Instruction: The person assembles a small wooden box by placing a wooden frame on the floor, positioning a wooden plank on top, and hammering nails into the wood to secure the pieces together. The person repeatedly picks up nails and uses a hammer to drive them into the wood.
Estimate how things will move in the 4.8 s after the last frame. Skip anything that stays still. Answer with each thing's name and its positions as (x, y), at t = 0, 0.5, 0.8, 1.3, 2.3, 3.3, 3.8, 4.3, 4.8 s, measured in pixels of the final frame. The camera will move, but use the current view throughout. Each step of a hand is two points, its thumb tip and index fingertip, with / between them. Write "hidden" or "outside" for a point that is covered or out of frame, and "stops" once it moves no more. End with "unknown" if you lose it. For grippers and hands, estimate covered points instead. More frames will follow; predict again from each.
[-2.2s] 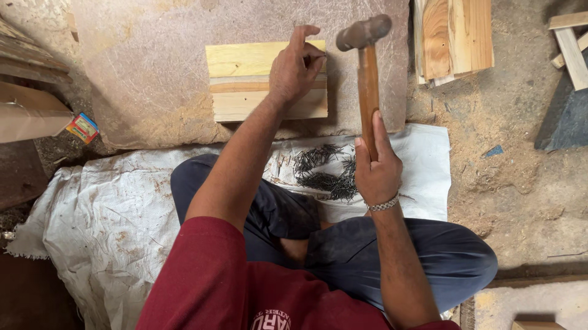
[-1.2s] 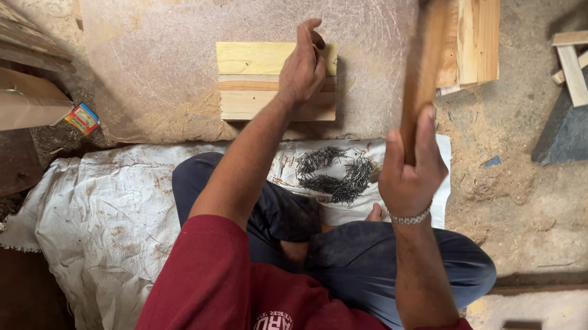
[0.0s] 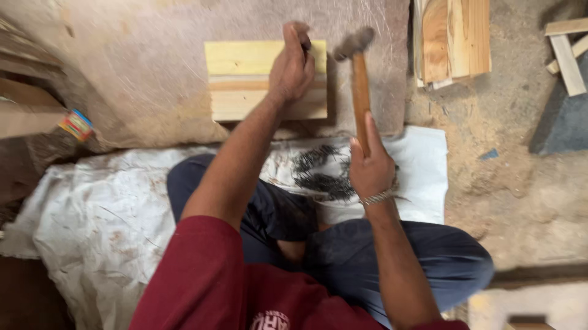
ball-peen hammer with wooden handle: (361, 87) (353, 123) (345, 119) (345, 122) (348, 124) (353, 129) (358, 129) (348, 108) (349, 108)
small dark nail: hidden hidden hidden hidden (301, 149) (304, 72) (310, 75) (318, 76) (324, 76)
left hand: (306, 49)/(303, 25) (305, 53)/(299, 42) (303, 187)/(302, 173) (300, 182)/(298, 175) (298, 147)/(295, 145) (298, 71)/(304, 69) (308, 76)/(313, 73) (316, 80)/(305, 37) (320, 80)/(307, 35)
right hand: (352, 144)/(370, 121) (339, 152)/(346, 140) (328, 147)/(330, 152) (328, 144)/(331, 151) (334, 138)/(335, 143) (342, 151)/(339, 153) (346, 151)/(364, 130) (345, 156)/(359, 125) (346, 152)/(359, 121)

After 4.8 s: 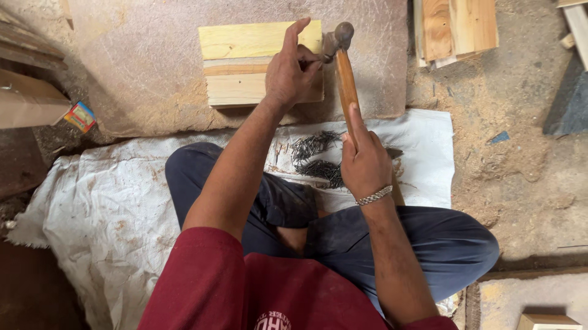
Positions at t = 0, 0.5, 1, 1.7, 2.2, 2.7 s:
ball-peen hammer with wooden handle: (347, 90) (345, 90) (351, 89) (363, 129) stops
small wooden box topped with planks: (261, 64) (261, 64) (261, 64) (261, 64) (247, 55) (256, 61)
left hand: (319, 66)/(304, 18) (306, 56)/(300, 25) (310, 49)/(302, 28) (232, 60)/(199, 34) (192, 85)/(159, 68) (300, 168)/(299, 165)
right hand: (346, 136)/(358, 103) (351, 132)/(363, 101) (357, 133)/(372, 109) (345, 149)/(364, 126) (335, 145)/(351, 122) (339, 140)/(356, 119)

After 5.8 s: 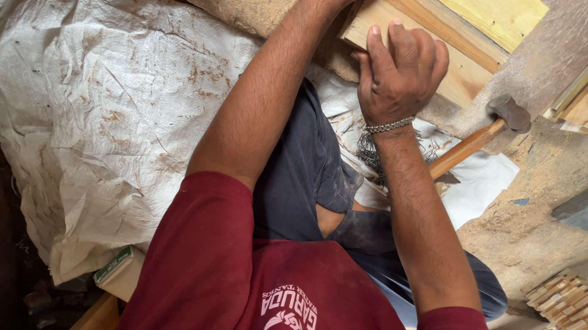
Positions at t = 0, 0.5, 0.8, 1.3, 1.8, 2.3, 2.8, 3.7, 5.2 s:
small wooden box topped with planks: (446, 32) (438, 39) (436, 34) (433, 13) stops
small dark nail: hidden hidden hidden hidden hidden hidden hidden (423, 53) (435, 63)
right hand: (363, 57)/(374, 35) (354, 46)/(357, 36) (339, 47)/(347, 26) (319, 53)/(346, 16) (321, 34)/outside (322, 34)/(342, 0) (313, 50)/(335, 12) (308, 76)/(302, 76) (434, 172)/(490, 160)

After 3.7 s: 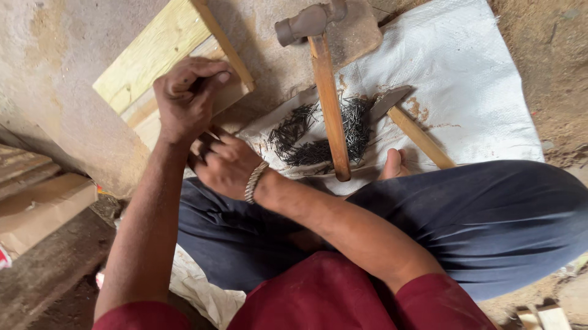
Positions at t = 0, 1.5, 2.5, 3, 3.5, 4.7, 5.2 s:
ball-peen hammer with wooden handle: (326, 87) (316, 92) (312, 83) (503, 117) (528, 111) (286, 109) (290, 102)
small wooden box topped with planks: (173, 81) (173, 81) (173, 81) (173, 81) (173, 81) (196, 63) (196, 63)
small dark nail: (228, 73) (259, 51) hidden hidden hidden hidden hidden
left hand: (226, 74)/(225, 73) (263, 54)/(232, 5) (253, 44)/outside (243, 34)/(214, 4) (246, 34)/(221, 13) (177, 49)/(151, 25) (180, 51)/(160, 36)
right hand: (197, 167)/(205, 165) (317, 139)/(326, 88) (313, 141)/(314, 99) (385, 158)/(444, 159) (403, 135)/(515, 108) (313, 143)/(285, 119) (304, 145)/(279, 120)

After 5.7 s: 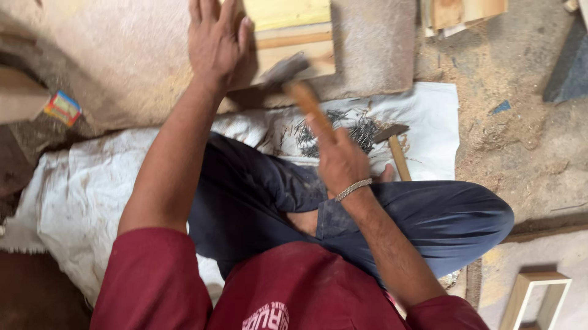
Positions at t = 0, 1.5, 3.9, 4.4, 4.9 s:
ball-peen hammer with wooden handle: (311, 108) (507, 115) (377, 87) stops
right hand: (320, 143)/(314, 117) (437, 127)/(497, 114) (263, 85)/(259, 74) (258, 85)/(262, 50) unknown

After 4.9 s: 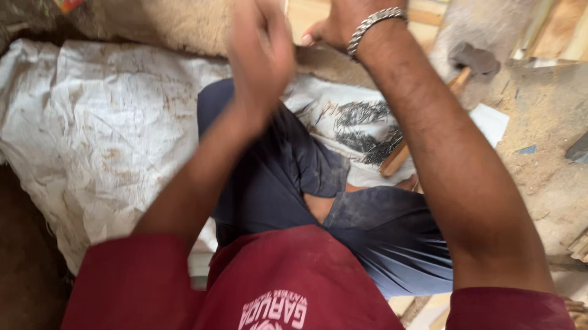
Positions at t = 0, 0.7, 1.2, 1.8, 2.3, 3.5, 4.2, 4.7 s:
small wooden box topped with planks: (369, 3) outside outside outside outside outside stops
left hand: (286, 36)/(285, 35) (355, 149)/(350, 137) (356, 151)/(355, 146) (341, 149)/(343, 150) (346, 152)/(351, 145) outside outside outside

